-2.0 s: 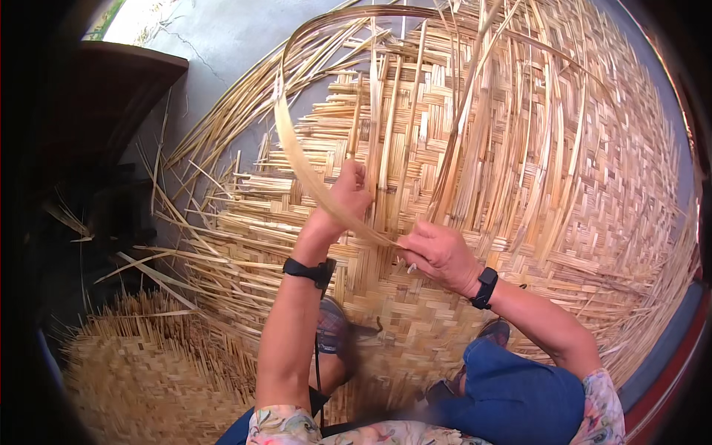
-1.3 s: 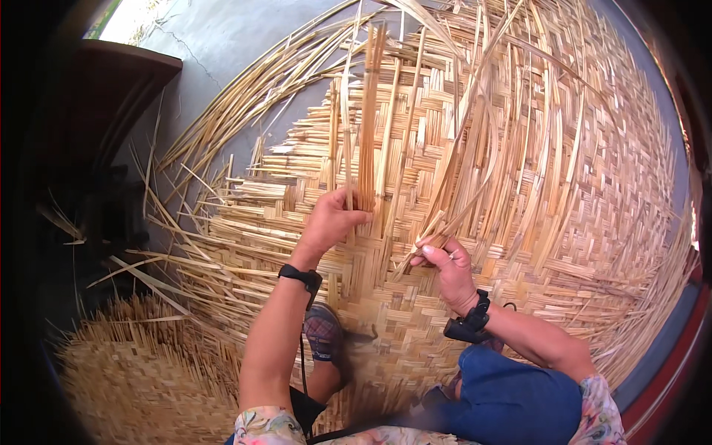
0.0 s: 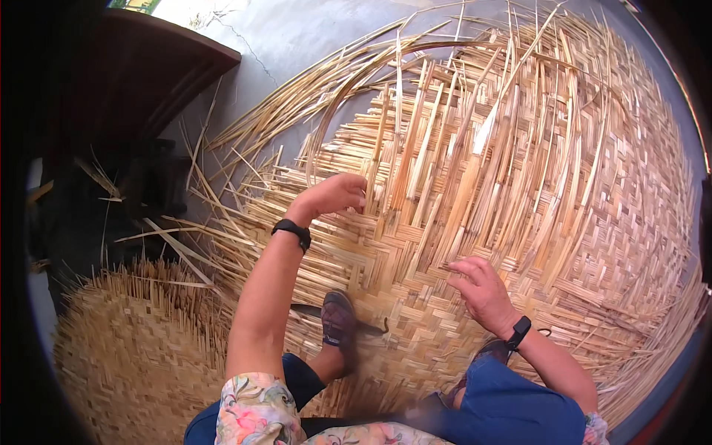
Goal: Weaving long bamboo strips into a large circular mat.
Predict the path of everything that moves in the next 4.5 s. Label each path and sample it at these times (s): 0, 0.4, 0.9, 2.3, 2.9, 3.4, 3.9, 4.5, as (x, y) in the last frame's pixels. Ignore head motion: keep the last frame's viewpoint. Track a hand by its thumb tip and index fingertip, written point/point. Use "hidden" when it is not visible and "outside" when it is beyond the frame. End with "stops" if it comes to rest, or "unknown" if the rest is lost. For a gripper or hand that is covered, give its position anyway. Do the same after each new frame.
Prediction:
long curved bamboo strip: (373, 65) (373, 65) (373, 65) (372, 71) (168, 204) (160, 243) hidden hidden
flat bamboo strip: hidden hidden hidden hidden (638, 293) (638, 293) (596, 321) (627, 54)
left hand: (364, 200)/(368, 193) (377, 208)/(382, 189) (378, 207)/(382, 193) (340, 228)/(320, 223) (224, 322)/(197, 323) (283, 238)/(277, 201) (510, 356)/(517, 336) unknown
right hand: (463, 290)/(452, 280) (478, 306)/(470, 298) (483, 300)/(474, 297) (475, 282)/(477, 247) (480, 273)/(482, 239) (480, 307)/(480, 287) (504, 379)/(507, 384) (501, 411)/(504, 407)

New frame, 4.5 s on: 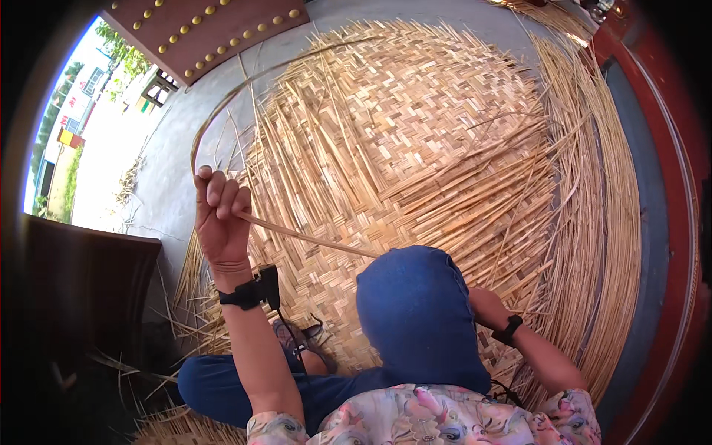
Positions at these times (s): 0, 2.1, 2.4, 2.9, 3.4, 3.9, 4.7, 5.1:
flat bamboo strip: (200, 139) (283, 216) (260, 191) (352, 146) (325, 134) (278, 206) (305, 224) (260, 247)
left hand: (194, 180)/(206, 167) (303, 202)/(297, 194) (311, 213)/(310, 212) (316, 214)/(314, 209) (332, 194)/(331, 197) (313, 197)/(305, 184) (299, 220)/(294, 208) (260, 250)/(261, 242)
right hand: (460, 305)/(460, 301) (388, 194)/(386, 193) (378, 191)/(375, 190) (368, 211)/(366, 210) (351, 190)/(349, 189) (342, 195)/(343, 199) (353, 202)/(353, 201) (315, 223)/(315, 214)

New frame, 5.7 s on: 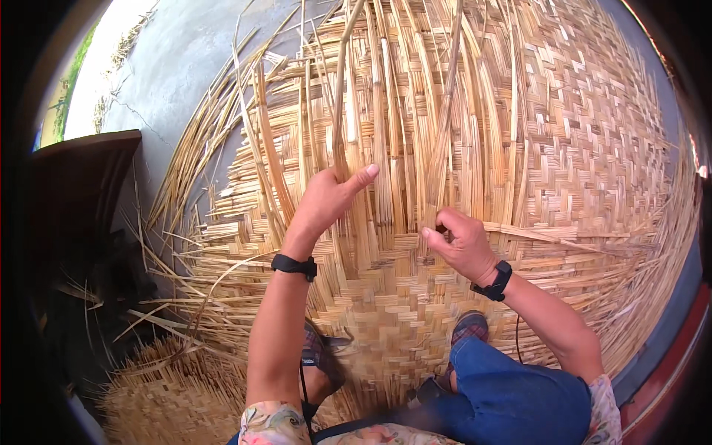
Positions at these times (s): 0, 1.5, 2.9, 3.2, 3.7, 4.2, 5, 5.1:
flat bamboo strip: (448, 100) (236, 262) (341, 155) (242, 264) (260, 234) (249, 241) hidden hidden
pale bamboo strip: (562, 241) (562, 241) (562, 241) (562, 241) (562, 241) (577, 248) (454, 31) (433, 23)
left hand: (378, 170)/(351, 176) (283, 224)/(290, 210) (321, 227)/(319, 204) (279, 246)/(271, 236) (308, 202)/(299, 200) (275, 222)/(263, 226) (467, 214)/(462, 213) (460, 206)/(462, 214)
right hand: (428, 233)/(439, 234) (310, 218)/(301, 208) (335, 236)/(335, 228) (339, 227)/(331, 214) (444, 277)/(435, 276) (492, 225)/(494, 220) (552, 222)/(570, 205) (531, 205)/(541, 177)

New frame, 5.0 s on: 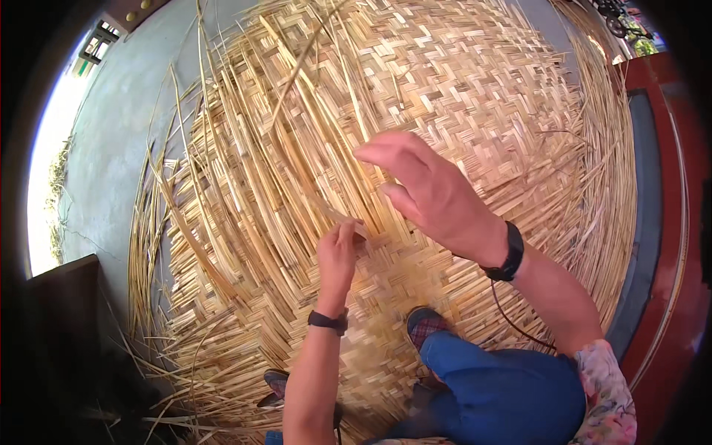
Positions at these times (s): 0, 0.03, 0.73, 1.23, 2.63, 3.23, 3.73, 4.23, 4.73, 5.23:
pale bamboo strip: (291, 78) (272, 81) (279, 137) (259, 157) (377, 77) hidden hidden hidden hidden hidden
left hand: (363, 226)/(363, 227) (353, 222)/(363, 228) (375, 220)/(371, 211) (391, 208)/(402, 215) (397, 177)/(391, 171) (391, 262)/(362, 233) (382, 278)/(373, 244) (458, 303)/(446, 275) (403, 293)/(403, 275) (377, 289)/(377, 275)
right hand: (402, 199)/(390, 177) (394, 193)/(384, 165) (406, 219)/(396, 199) (417, 176)/(416, 162) (430, 276)/(433, 242) (449, 299)/(442, 280) (503, 363)/(506, 361) (599, 365)/(590, 360) (519, 331)/(516, 326) (535, 356)/(536, 356)

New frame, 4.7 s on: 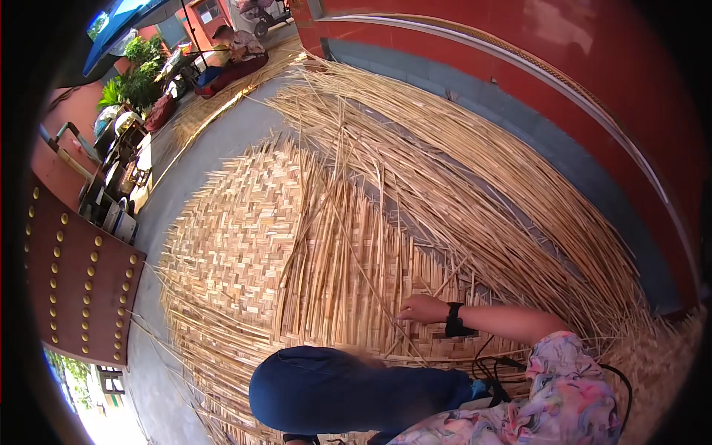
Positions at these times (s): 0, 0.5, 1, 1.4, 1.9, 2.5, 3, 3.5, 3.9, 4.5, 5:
long thin bamboo strip: hidden hidden hidden (440, 206) (442, 277) (323, 181) (298, 319) (299, 337) (281, 350) (297, 341) (321, 337)
left hand: (292, 372)/(295, 364) (296, 380)/(299, 373) (297, 384)/(299, 378) (299, 391)/(301, 383) (292, 390)/(295, 383) (273, 373)/(276, 363) (220, 392)/(220, 385) (209, 401)/(202, 397) (242, 384)/(237, 376) (262, 387)/(271, 381) (234, 401)/(239, 396)
right hand: (405, 306)/(408, 302) (510, 265)/(511, 262) (495, 261)/(497, 265) (483, 263)/(488, 263) (458, 314)/(454, 320) (334, 180)/(319, 211) (264, 341)/(270, 352) (295, 337)/(294, 330) (288, 344)/(292, 340) (288, 350)/(292, 347) (319, 347)/(327, 345)

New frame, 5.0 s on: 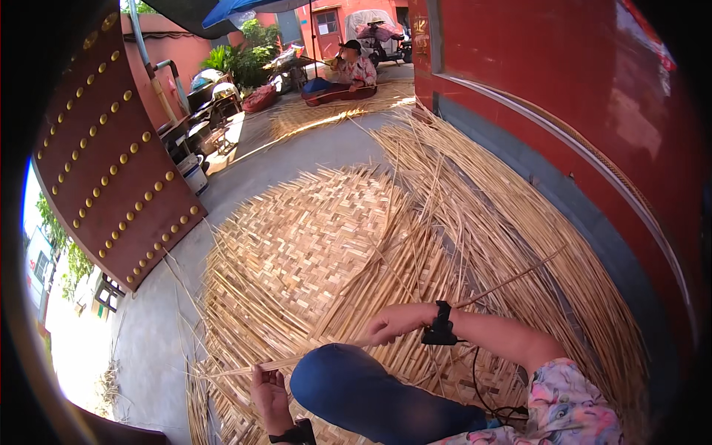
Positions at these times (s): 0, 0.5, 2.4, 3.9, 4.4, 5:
long thin bamboo strip: (373, 339) (353, 279) hidden hidden hidden hidden
bunch of bamboo strips: hidden (531, 254) (522, 238) (491, 311) (498, 280) (456, 335)
left hand: (252, 367)/(259, 365) (211, 390)/(208, 385) (394, 403)/(391, 404) (401, 405)/(402, 399) (405, 403)/(404, 397) (390, 405)/(387, 403)
right hand: (373, 344)/(379, 346) (401, 258)/(389, 244) (547, 262)/(549, 260) (500, 351)/(518, 344) (506, 319)/(508, 324) (482, 421)/(492, 424)

